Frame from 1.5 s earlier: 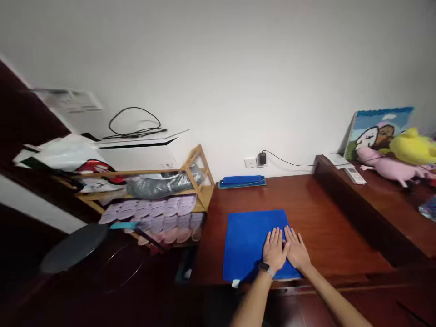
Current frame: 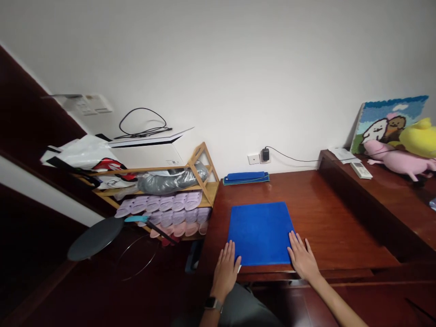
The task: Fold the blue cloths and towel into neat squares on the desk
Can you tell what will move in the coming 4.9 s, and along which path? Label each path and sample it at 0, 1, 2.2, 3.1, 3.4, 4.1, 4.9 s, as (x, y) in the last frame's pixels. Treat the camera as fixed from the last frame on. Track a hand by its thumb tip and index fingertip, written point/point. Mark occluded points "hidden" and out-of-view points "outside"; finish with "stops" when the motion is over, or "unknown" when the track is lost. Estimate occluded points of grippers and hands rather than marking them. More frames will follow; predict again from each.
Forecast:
blue cloth: (262, 233) (262, 241) (303, 179) (303, 189) stops
blue cloth: (246, 175) (246, 175) (246, 175) (246, 175) (243, 176) (246, 175) (232, 224)
left hand: (237, 257)/(233, 240) (224, 271)/(233, 265) (283, 185)/(287, 187) (232, 223)/(234, 215) (233, 224)/(235, 215) (233, 223)/(235, 215) (244, 199)/(240, 201)
right hand: (289, 247)/(287, 233) (308, 268)/(299, 262) (338, 184)/(332, 183) (280, 193)/(277, 194) (258, 177)/(259, 175) (239, 160)/(239, 157) (244, 196)/(233, 188)

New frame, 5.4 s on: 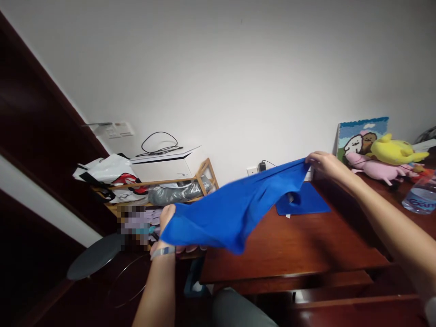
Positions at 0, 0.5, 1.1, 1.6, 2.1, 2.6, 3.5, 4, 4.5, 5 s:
blue cloth: (235, 209) (254, 211) (263, 207) (273, 228) (277, 239) (275, 234) (268, 216) (286, 251) (279, 242) (274, 242)
left hand: (178, 198)/(178, 204) (189, 199)/(185, 198) (189, 199)/(188, 200) (245, 185)/(246, 185) (260, 212)/(261, 194) (268, 213)/(260, 202) (175, 208)/(178, 206) (199, 216)/(200, 217) (231, 225)/(231, 219) (226, 240)/(226, 231)
right hand: (306, 161)/(302, 164) (336, 173)/(331, 173) (337, 179)/(336, 179) (272, 206)/(273, 206) (259, 206)/(253, 205) (264, 204)/(255, 198) (375, 203)/(374, 204) (359, 212)/(370, 215) unknown

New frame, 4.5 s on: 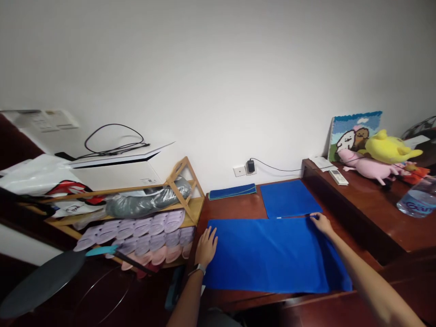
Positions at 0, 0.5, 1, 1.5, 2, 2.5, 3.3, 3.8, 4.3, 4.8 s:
left hand: (214, 237)/(215, 229) (209, 255)/(209, 243) (215, 241)/(212, 231) (215, 238)/(214, 229) (214, 241)/(211, 230) (213, 239)/(211, 229) (211, 241)/(209, 230) (212, 240)/(210, 229) (218, 236)/(216, 227) (216, 240)/(212, 230)

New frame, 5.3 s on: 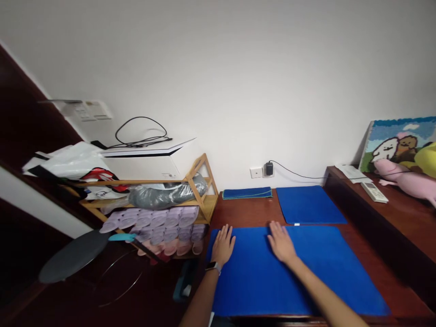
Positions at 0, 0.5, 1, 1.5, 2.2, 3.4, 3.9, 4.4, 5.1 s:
left hand: (233, 237)/(231, 227) (227, 240)/(223, 228) (227, 244)/(226, 233) (222, 282)/(222, 263) (219, 270)/(220, 255) (226, 244)/(225, 232) (227, 244)/(225, 232) (225, 242)/(225, 234) (386, 316)/(395, 314)
right hand: (271, 235)/(272, 223) (295, 237)/(296, 226) (312, 240)/(315, 229) (256, 277)/(257, 258) (327, 259)/(325, 244) (296, 234)/(296, 222) (310, 238)/(310, 227) (338, 235)/(335, 226) (345, 230)/(337, 227)

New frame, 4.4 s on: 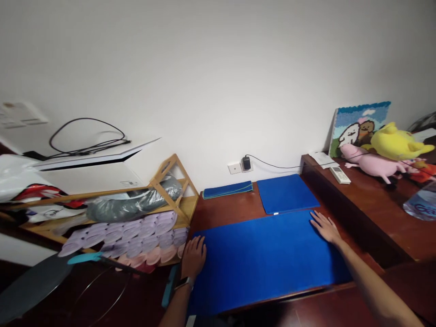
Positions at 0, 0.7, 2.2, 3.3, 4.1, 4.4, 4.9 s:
blue cloth: (264, 257) (259, 259) (224, 281) (184, 268) (237, 282) (246, 282) (242, 259)
left hand: (204, 245)/(205, 237) (350, 284)/(357, 281) outside/(188, 324) (117, 287)/(124, 275) (175, 266)/(175, 259) (173, 269)/(173, 264) (208, 216)/(209, 214)
right hand: (312, 220)/(310, 212) (318, 214)/(312, 212) (196, 244)/(191, 244) (236, 221)/(240, 214) (290, 239)/(291, 234) (306, 246)/(308, 242) (260, 203)/(261, 201)

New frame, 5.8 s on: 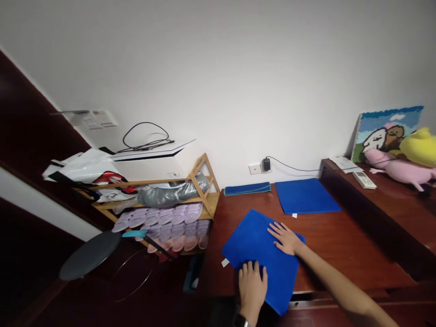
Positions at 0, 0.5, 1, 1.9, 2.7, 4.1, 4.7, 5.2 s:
left hand: (260, 265)/(257, 258) (262, 261)/(258, 246) (264, 261)/(263, 244) (276, 249)/(274, 234) (245, 229)/(242, 220) (244, 230)/(239, 220) (265, 233)/(263, 221) (254, 243)/(249, 230)
right hand: (273, 242)/(268, 229) (284, 243)/(285, 230) (287, 239)/(289, 227) (287, 226)/(289, 217) (287, 227)/(289, 218) (288, 226)/(288, 216) (289, 233)/(289, 223) (289, 233)/(290, 223)

